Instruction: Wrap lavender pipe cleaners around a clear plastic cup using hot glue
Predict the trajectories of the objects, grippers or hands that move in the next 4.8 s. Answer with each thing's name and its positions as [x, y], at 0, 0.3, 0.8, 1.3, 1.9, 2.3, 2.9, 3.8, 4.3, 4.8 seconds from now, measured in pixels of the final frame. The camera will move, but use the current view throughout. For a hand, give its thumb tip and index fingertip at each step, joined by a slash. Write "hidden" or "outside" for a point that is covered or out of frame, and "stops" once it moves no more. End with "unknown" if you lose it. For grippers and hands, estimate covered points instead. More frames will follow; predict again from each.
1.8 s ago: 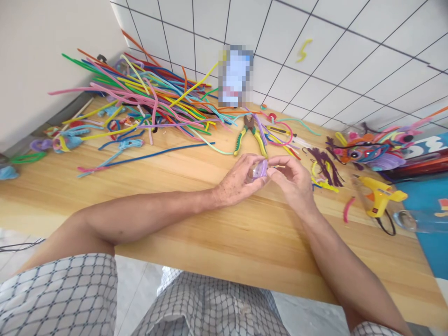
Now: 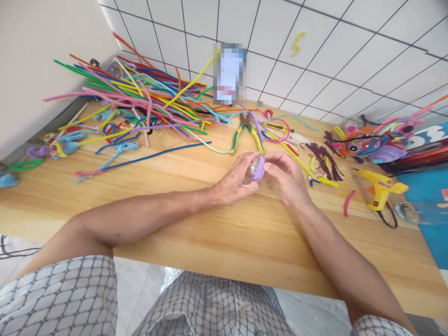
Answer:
yellow hot glue gun: [382, 189] [382, 189] [382, 189] [382, 189] [382, 189] [382, 189] [382, 189] [382, 189] [382, 189] [397, 181]
left hand: [256, 184]/[263, 155] [259, 185]/[264, 155] [262, 178]/[264, 154] [261, 175]/[264, 156] [264, 176]/[260, 154] stops
right hand: [262, 163]/[263, 160] [262, 163]/[264, 160] [260, 164]/[263, 160] [260, 164]/[263, 160] [260, 166]/[262, 159] [263, 165]/[262, 159] [261, 166]/[262, 159] outside/[403, 190] outside [386, 179]/[402, 192]

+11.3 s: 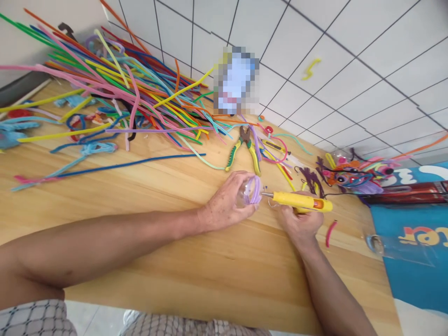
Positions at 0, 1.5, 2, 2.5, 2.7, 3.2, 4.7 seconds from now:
yellow hot glue gun: [301, 202] [298, 194] [335, 211] [367, 224] [366, 230] stops

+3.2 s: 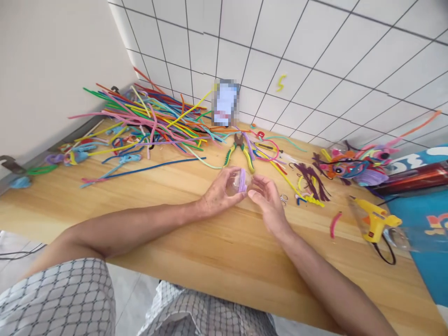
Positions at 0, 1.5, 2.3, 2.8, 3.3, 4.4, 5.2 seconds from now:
left hand: [246, 195]/[242, 171] [245, 199]/[246, 173] [244, 201]/[247, 172] stops

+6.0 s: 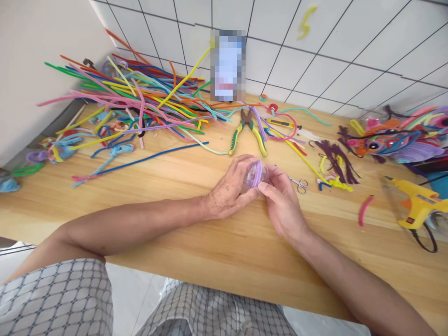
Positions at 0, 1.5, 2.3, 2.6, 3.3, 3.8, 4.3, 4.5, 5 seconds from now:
clear plastic cup with lavender pipe cleaners: [256, 175] [252, 168] [251, 167] [251, 167] [253, 169] [251, 169] [254, 170] [256, 171] [253, 169]
left hand: [259, 191]/[261, 161] [257, 172]/[249, 155] [255, 174]/[248, 155] [255, 173]/[248, 155] [257, 179]/[251, 158] [257, 180]/[250, 156] [259, 182]/[257, 158] [258, 184]/[260, 158] [257, 182]/[263, 156]
right hand: [257, 182]/[264, 169] [259, 186]/[254, 185] [257, 188]/[251, 185] [258, 190]/[249, 185] [256, 184]/[266, 174] [254, 183]/[265, 173] [299, 168]/[300, 167] [288, 178]/[292, 181] [289, 181]/[288, 180]

